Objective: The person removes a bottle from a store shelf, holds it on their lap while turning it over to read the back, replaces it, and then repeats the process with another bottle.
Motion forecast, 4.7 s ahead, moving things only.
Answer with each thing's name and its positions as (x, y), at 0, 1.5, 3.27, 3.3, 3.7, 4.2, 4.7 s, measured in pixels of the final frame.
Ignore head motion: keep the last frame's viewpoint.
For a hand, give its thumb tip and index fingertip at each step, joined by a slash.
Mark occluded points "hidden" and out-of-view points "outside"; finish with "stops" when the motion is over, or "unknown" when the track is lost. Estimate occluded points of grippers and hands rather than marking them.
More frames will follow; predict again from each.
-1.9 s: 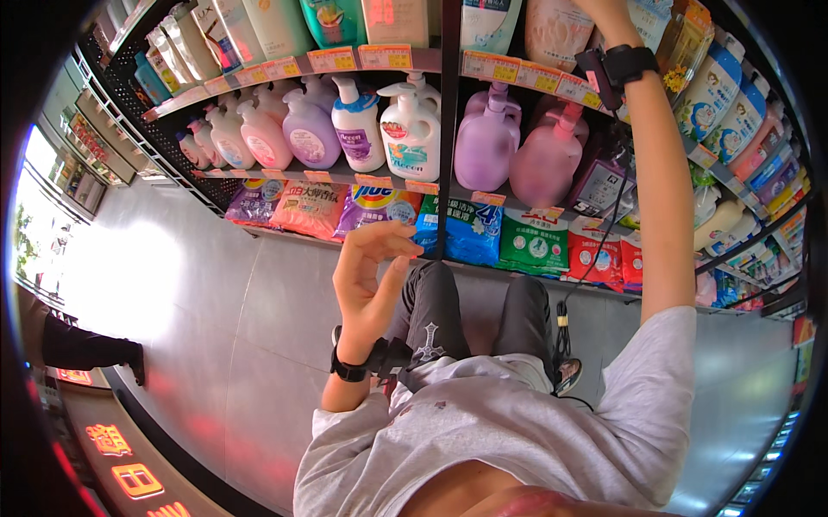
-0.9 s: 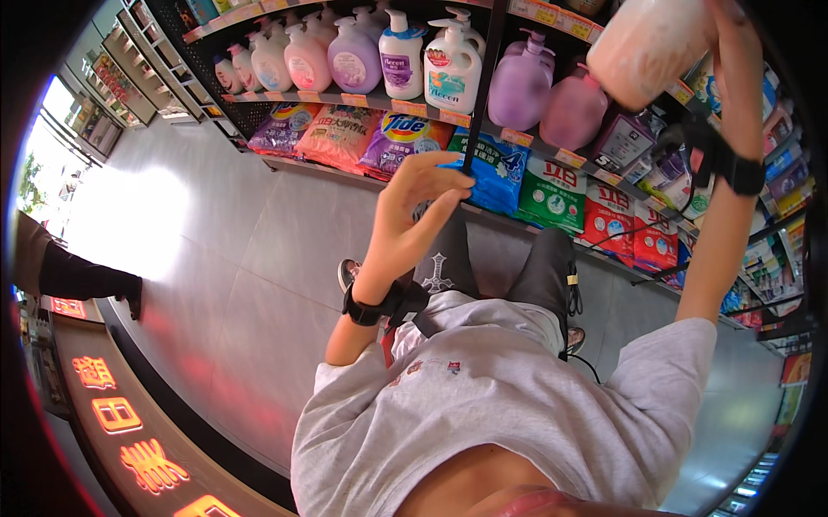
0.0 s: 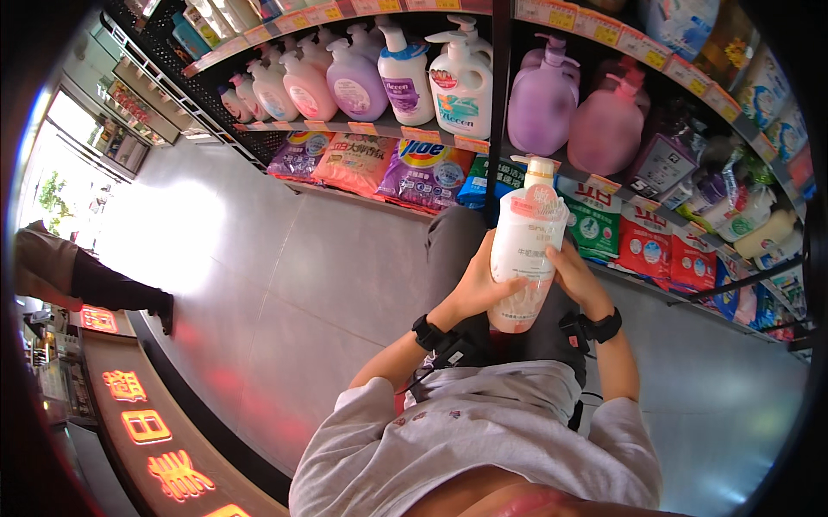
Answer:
left hand: (525, 280)/(514, 230) (535, 252)/(540, 236) (534, 253)/(540, 237) (534, 253)/(541, 237) (534, 253)/(540, 236) (534, 251)/(541, 235) (529, 242)/(538, 234)
right hand: (543, 250)/(533, 230) (557, 260)/(553, 244) (571, 261)/(555, 239) (571, 258)/(555, 238) (569, 269)/(555, 242) (570, 271)/(554, 240) (568, 252)/(553, 243)

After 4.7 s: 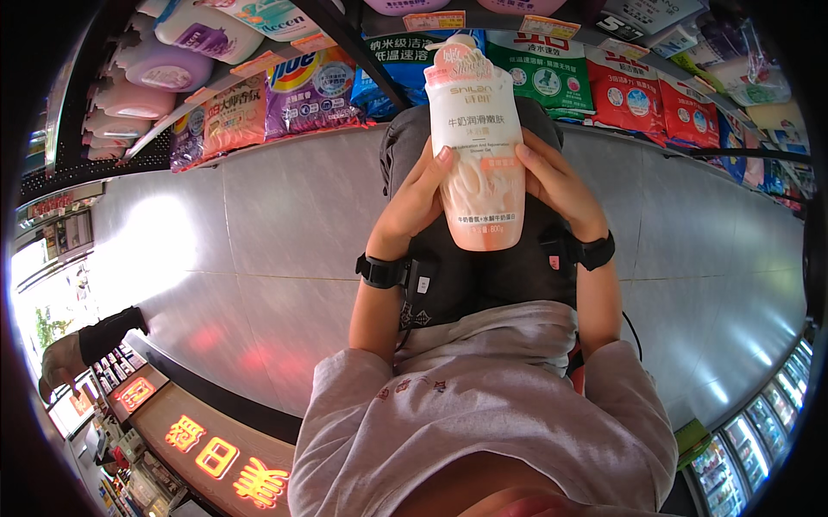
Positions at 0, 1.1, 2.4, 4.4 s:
white and peach body wash pump bottle: (476, 142) (481, 167) hidden hidden
left hand: (449, 150)/(465, 125) (463, 207)/(464, 131) unknown

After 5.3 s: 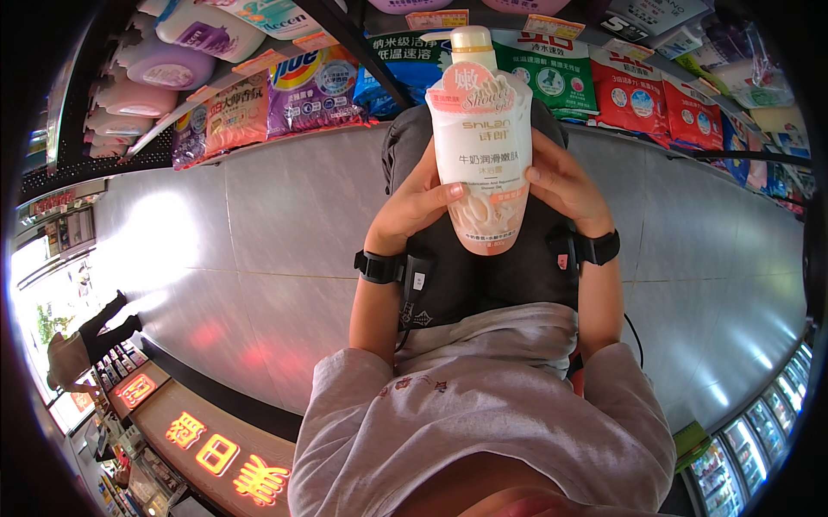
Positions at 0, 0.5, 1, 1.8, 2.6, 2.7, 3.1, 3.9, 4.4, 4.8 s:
white and peach body wash pump bottle: (483, 158) (484, 158) (484, 158) hidden (486, 158) (484, 155) (481, 146) (480, 132) (479, 149) (480, 149)

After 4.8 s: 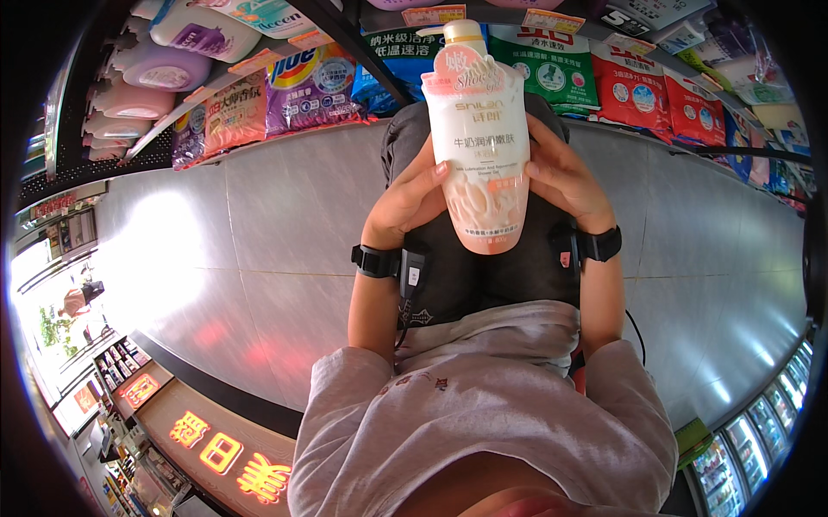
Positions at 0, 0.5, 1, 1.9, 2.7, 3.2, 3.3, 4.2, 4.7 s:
white and peach body wash pump bottle: (480, 146) (475, 140) (468, 133) (518, 141) (497, 151) (504, 154) (506, 154) (497, 149) (502, 147)
left hand: (448, 164)/(468, 122) (428, 142)/(459, 118) (395, 150)/(430, 118) (414, 174)/(467, 155) (464, 155)/(482, 125) (472, 155)/(474, 119) (475, 156)/(476, 117) (471, 164)/(479, 123) (469, 170)/(466, 116)
right hand: (528, 166)/(508, 111) (527, 151)/(506, 108) (515, 169)/(502, 110) (540, 174)/(521, 120) (538, 131)/(498, 131) (538, 164)/(503, 132) (540, 164)/(504, 133) (545, 139)/(507, 118) (558, 132)/(516, 115)

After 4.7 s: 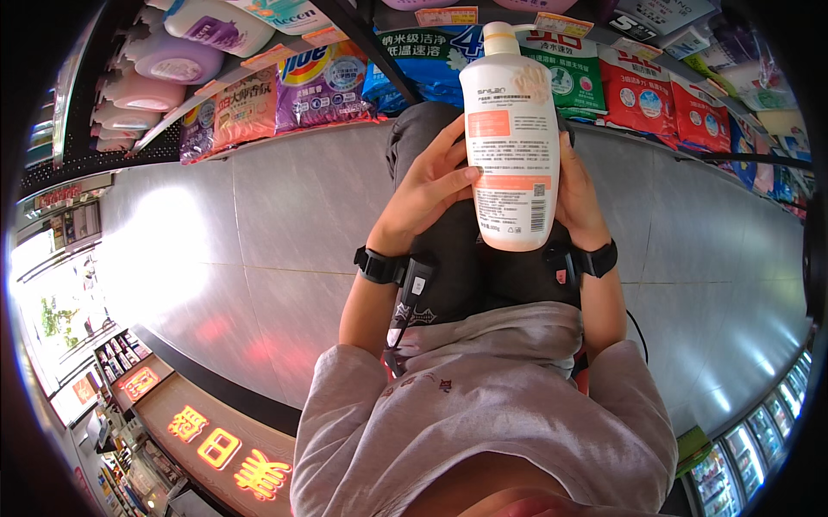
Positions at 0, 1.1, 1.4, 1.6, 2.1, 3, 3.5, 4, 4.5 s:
white and peach body wash pump bottle: (511, 147) (499, 147) stops
left hand: (479, 169)/(477, 117) (466, 146)/(479, 114) (467, 149)/(477, 121) (466, 150)/(476, 116) (476, 175)/(477, 117) stops
right hand: (566, 134)/(526, 117) (553, 133)/(523, 110) (552, 134)/(523, 109) (535, 169)/(521, 112) (531, 178)/(518, 113) (533, 169)/(510, 118) (535, 172)/(510, 118) (534, 176)/(512, 118) (534, 173)/(508, 125)

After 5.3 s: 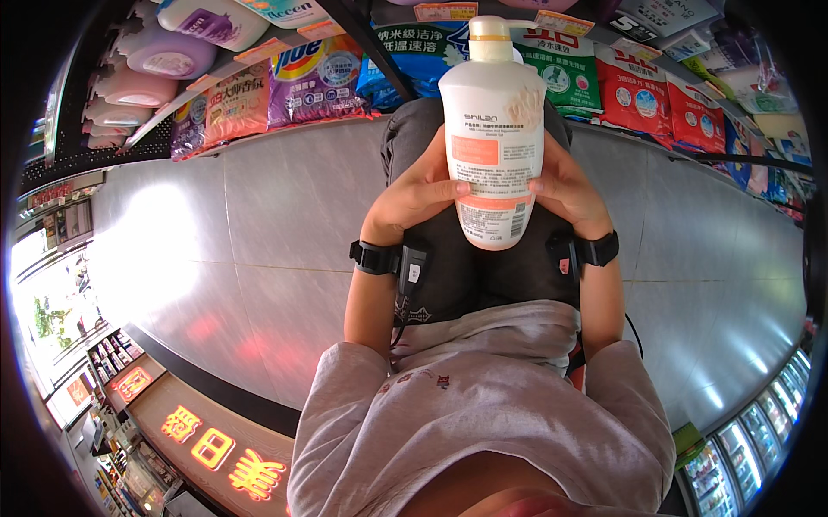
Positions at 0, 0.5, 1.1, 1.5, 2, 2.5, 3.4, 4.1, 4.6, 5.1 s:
left hand: (473, 188)/(477, 119) (471, 184)/(476, 119) (454, 151)/(471, 119) (461, 164)/(474, 119) (464, 178)/(472, 119) (461, 161)/(475, 118) (450, 151)/(474, 118) (455, 159)/(474, 118) stops

